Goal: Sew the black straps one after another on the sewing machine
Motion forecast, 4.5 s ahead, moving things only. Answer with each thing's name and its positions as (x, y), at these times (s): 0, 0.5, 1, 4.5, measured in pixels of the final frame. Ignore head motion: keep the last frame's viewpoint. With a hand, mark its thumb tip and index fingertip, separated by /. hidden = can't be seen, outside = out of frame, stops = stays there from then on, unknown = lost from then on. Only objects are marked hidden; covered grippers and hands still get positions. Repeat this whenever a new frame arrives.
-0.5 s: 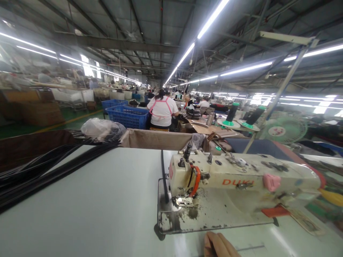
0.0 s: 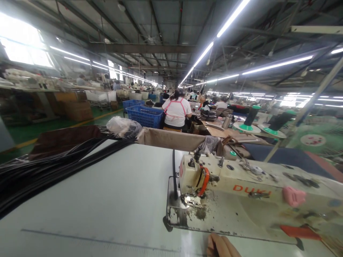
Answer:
black strap: (174, 173) (174, 173) (169, 168) (164, 179)
metal thread snips: hidden (218, 252) (218, 255) outside

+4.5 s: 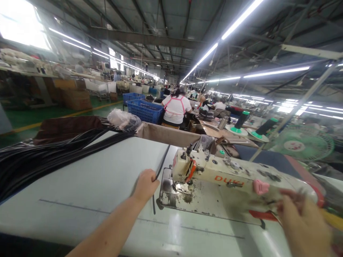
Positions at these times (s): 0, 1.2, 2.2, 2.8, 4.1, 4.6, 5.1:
black strap: (160, 170) (149, 172) (155, 177) (162, 179) (165, 181) (159, 184) (160, 185)
metal thread snips: (298, 197) (175, 192) (176, 209) (172, 200) (170, 200) (171, 206) (171, 212)
left hand: (154, 181)/(152, 183) (151, 174)/(151, 175) (155, 190)/(157, 184) (163, 200)/(164, 185) (164, 205)/(166, 191) (160, 207)/(161, 202) (161, 214)/(165, 206)
right hand: (263, 194)/(259, 197) (174, 195)/(176, 200) (174, 209)/(174, 215) (172, 202)/(173, 203) (171, 202)/(171, 203) (169, 207)/(169, 212) (165, 213)/(166, 207)

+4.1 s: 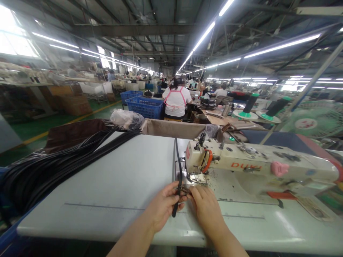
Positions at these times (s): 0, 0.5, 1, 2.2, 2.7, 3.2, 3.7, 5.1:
black strap: (181, 173) (175, 177) (177, 177) (180, 179) (180, 180) (177, 184) (184, 177) (183, 168)
metal thread snips: (187, 191) (189, 196) (191, 202) (191, 199) (186, 198) (185, 206) hidden hidden
left hand: (183, 196)/(182, 183) (180, 198)/(179, 193) (182, 205)/(183, 197) (182, 202)/(184, 195) (183, 206)/(185, 196) (184, 196)/(180, 200) (189, 230)/(188, 196) (184, 194)/(184, 178)
right hand: (189, 193)/(188, 193) (188, 197)/(188, 202) (185, 203)/(185, 198) (189, 203)/(189, 206) (188, 200)/(186, 208) (193, 217)/(177, 207) (206, 214)/(188, 196) (199, 201)/(187, 189)

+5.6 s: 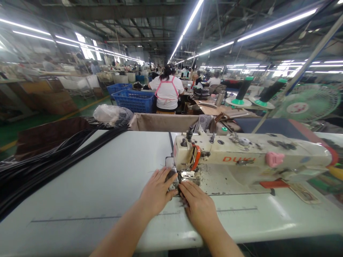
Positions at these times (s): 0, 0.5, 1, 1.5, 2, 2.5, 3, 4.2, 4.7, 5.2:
black strap: (177, 170) (178, 172) (179, 175) (179, 174) (174, 149) (174, 144) (174, 145) (157, 157) (158, 163) (161, 167)
left hand: (175, 189)/(177, 174) (174, 190)/(177, 174) (176, 191)/(173, 171) (172, 189)/(180, 181) (170, 188)/(181, 179) (168, 186)/(180, 177) (171, 175)/(179, 171) (170, 176)/(173, 176) (175, 191)/(177, 182) (183, 200)/(179, 181)
right hand: (191, 199)/(178, 185) (191, 200)/(178, 185) (190, 199)/(180, 192) (190, 198)/(180, 188) (194, 202)/(182, 192) (194, 201)/(182, 192) (192, 198)/(184, 193) (192, 198)/(185, 196) (192, 197)/(186, 195) (195, 196)/(189, 194)

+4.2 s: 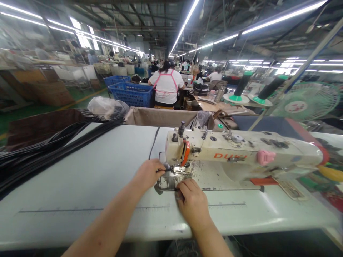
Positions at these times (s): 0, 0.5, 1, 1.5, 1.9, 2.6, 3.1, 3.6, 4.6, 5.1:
black strap: (151, 151) (152, 158) (154, 162) (152, 163) (152, 164) (150, 165) (149, 166) (151, 167) (131, 211) (167, 234)
metal thread snips: hidden hidden hidden (189, 189) (187, 190) (183, 190) (187, 190) (181, 192) hidden hidden
left hand: (163, 170)/(166, 171) (168, 185)/(170, 177) (175, 194)/(172, 176) (173, 195)/(172, 188) (172, 189)/(169, 196) (174, 188)/(173, 190) (178, 187)/(171, 192) (173, 190)/(167, 195) (168, 251)/outside unknown
right hand: (183, 192)/(177, 190) (183, 191)/(178, 189) (187, 190)/(181, 188) (190, 189)/(184, 180) (188, 193)/(185, 186) (185, 193)/(185, 190) (189, 195)/(188, 191) (181, 193)/(181, 193) (172, 200)/(168, 191) (172, 201)/(169, 190)

